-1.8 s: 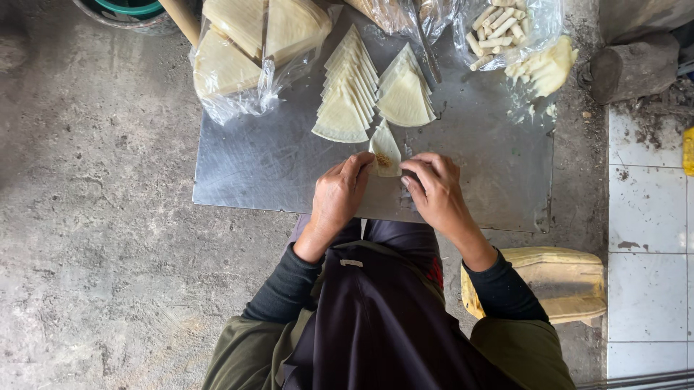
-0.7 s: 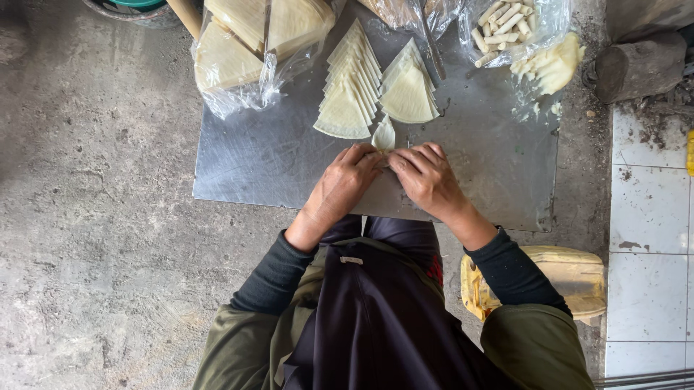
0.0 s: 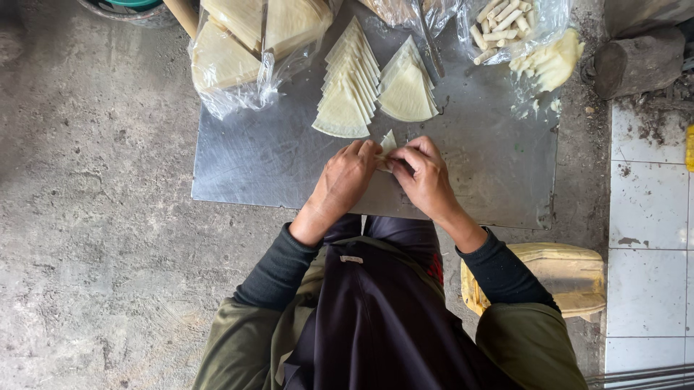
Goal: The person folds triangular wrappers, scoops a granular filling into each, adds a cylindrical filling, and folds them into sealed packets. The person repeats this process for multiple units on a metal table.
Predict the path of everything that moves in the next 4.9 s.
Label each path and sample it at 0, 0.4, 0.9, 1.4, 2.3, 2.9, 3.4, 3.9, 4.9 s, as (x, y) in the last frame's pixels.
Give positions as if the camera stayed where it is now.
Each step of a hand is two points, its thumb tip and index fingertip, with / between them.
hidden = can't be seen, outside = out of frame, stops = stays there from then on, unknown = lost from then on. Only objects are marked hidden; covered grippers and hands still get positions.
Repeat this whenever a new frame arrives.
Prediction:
triangular pastry wrapper: (386, 154) (387, 154) (386, 151) (385, 150) (382, 141) (375, 153) (382, 149) (400, 129) hidden
left hand: (377, 160)/(375, 149) (378, 163)/(376, 156) (376, 160)/(374, 155) (374, 157)/(370, 151) (374, 147)/(372, 141) (362, 159)/(369, 140) (364, 158)/(371, 140) (356, 146)/(355, 131) (318, 123)/(316, 107)
right hand: (390, 163)/(392, 154) (385, 173)/(389, 166) (383, 169)/(387, 164) (386, 163)/(389, 158) (389, 151)/(390, 143) (373, 172)/(385, 132) (390, 161)/(386, 140) (404, 135)/(404, 125) (331, 140)/(332, 121)

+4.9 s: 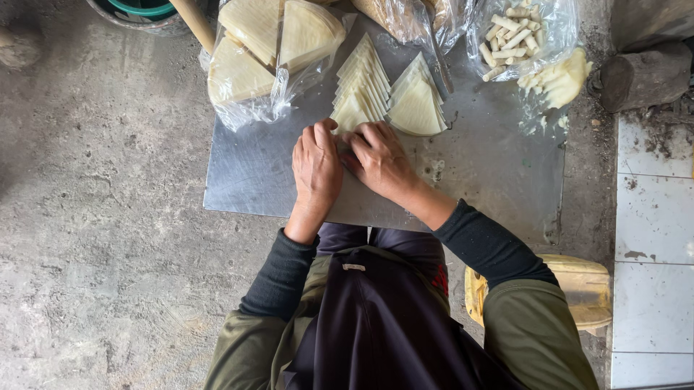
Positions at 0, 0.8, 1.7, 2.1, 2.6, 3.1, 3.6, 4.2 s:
triangular pastry wrapper: (350, 117) (417, 113) (396, 162) (391, 161) (391, 159) (390, 158) (390, 161) (389, 164)
metal spoon: (435, 49) (435, 49) (433, 42) (444, 27) (440, 15) (465, 6) (460, 78) (425, 181)
left hand: (331, 138)/(329, 123) (347, 137)/(344, 126) (377, 167)/(372, 151) (374, 163)/(367, 145) (373, 166)/(366, 150) (371, 164)/(364, 151) (369, 164)/(362, 152) (362, 166)/(362, 157)
right hand: (344, 155)/(345, 137) (421, 127)/(420, 119) (434, 82)/(447, 66) (449, 38)/(459, 25) (454, 19)/(451, 16) (492, 16)/(482, 13) (504, 92)/(501, 87) (454, 194)/(450, 184)

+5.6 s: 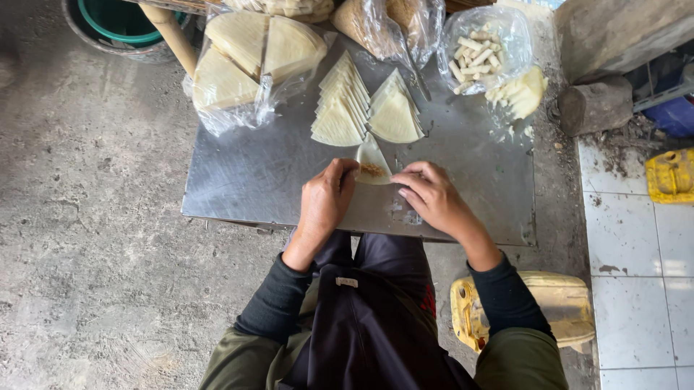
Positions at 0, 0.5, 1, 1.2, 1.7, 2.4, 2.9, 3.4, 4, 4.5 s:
left hand: (351, 172)/(352, 163) (356, 173)/(355, 165) (363, 178)/(362, 170) (363, 180)/(364, 170) (366, 182)/(367, 172) (361, 184)/(366, 175) (363, 183)/(369, 174) (368, 174)/(366, 168) stops
right hand: (398, 193)/(395, 180) (394, 184)/(392, 177) (399, 185)/(390, 176) (388, 181)/(384, 172) (379, 187)/(377, 179) (375, 191)/(374, 179) (384, 183)/(383, 177) (377, 193)/(379, 185) (376, 186)/(381, 180) (374, 182)/(377, 175)

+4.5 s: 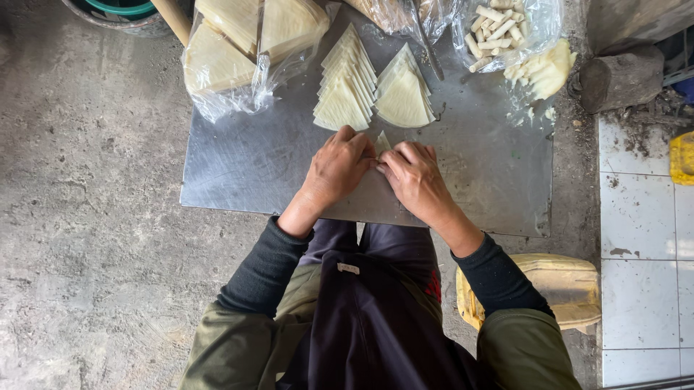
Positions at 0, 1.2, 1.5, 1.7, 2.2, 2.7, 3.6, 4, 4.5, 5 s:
triangular pastry wrapper: hidden hidden hidden hidden hidden (340, 109) (344, 88) (352, 90) (381, 119) (379, 149)
left hand: (372, 161)/(367, 153) (367, 153)/(368, 143) (363, 177)/(367, 167) (362, 165)/(367, 148) (366, 152)/(372, 137) (372, 152)/(369, 133) (327, 109)/(320, 104) (332, 106)/(328, 100) (348, 140)/(344, 125) (362, 152)/(356, 142)
right hand: (380, 168)/(383, 161) (387, 156)/(386, 149) (386, 186)/(386, 167) (375, 176)/(386, 139) (390, 162)/(387, 135) (398, 147)/(393, 135) (335, 141)/(336, 113) (360, 95)/(361, 91) (382, 137)/(375, 123) (394, 138)/(399, 123)

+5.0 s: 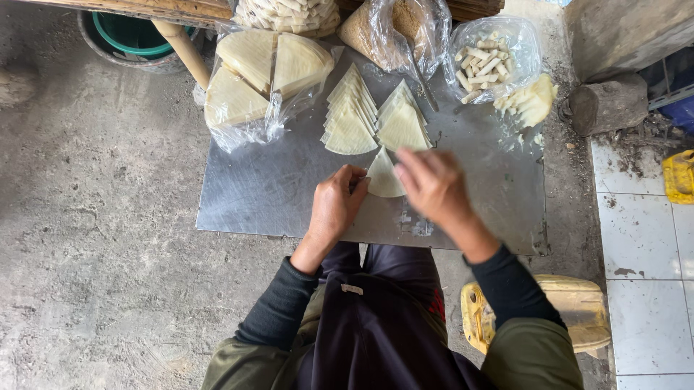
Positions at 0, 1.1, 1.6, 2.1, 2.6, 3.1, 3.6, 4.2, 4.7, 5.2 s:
metal spoon: (418, 70) (418, 40) (433, 42) (441, 82) (422, 184) (418, 185) (425, 178) (425, 55) (414, 66) (414, 66)
right hand: (397, 168)/(401, 153) (422, 55)/(424, 47) (454, 49)/(450, 45) (480, 91)/(477, 88) (460, 193)/(453, 189) (450, 200)/(446, 193) (463, 185)/(459, 181) (442, 51)/(441, 38) (407, 202)/(413, 189) (396, 193)/(393, 186)

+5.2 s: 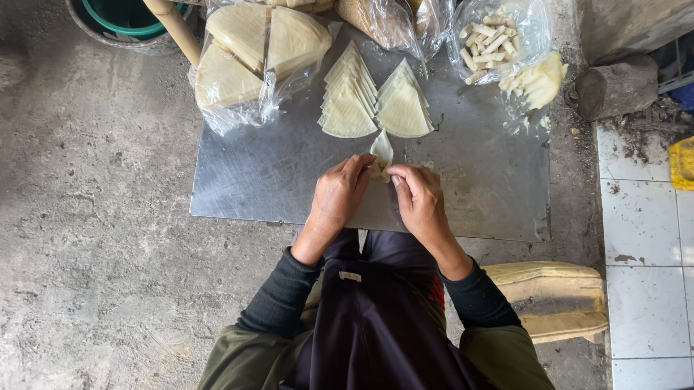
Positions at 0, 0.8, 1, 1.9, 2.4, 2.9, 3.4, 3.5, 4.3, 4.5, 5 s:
left hand: (370, 170)/(369, 158) (375, 183)/(378, 166) (374, 173)/(380, 161) (375, 174)/(374, 166) (372, 171)/(366, 158) (372, 168)/(367, 163) (373, 158)/(369, 154) (373, 160)/(371, 155) (372, 156)/(369, 148) (374, 164)/(370, 157) (367, 154)/(375, 143)
right hand: (395, 177)/(393, 170) (390, 176)/(387, 167) (386, 178)/(387, 169) (383, 177)/(385, 172) (382, 175)/(387, 171) (385, 171)/(386, 163) (385, 164)/(387, 159) (385, 163)/(386, 158) (387, 161)/(387, 155) (392, 175)/(389, 161) (401, 167)/(390, 139)

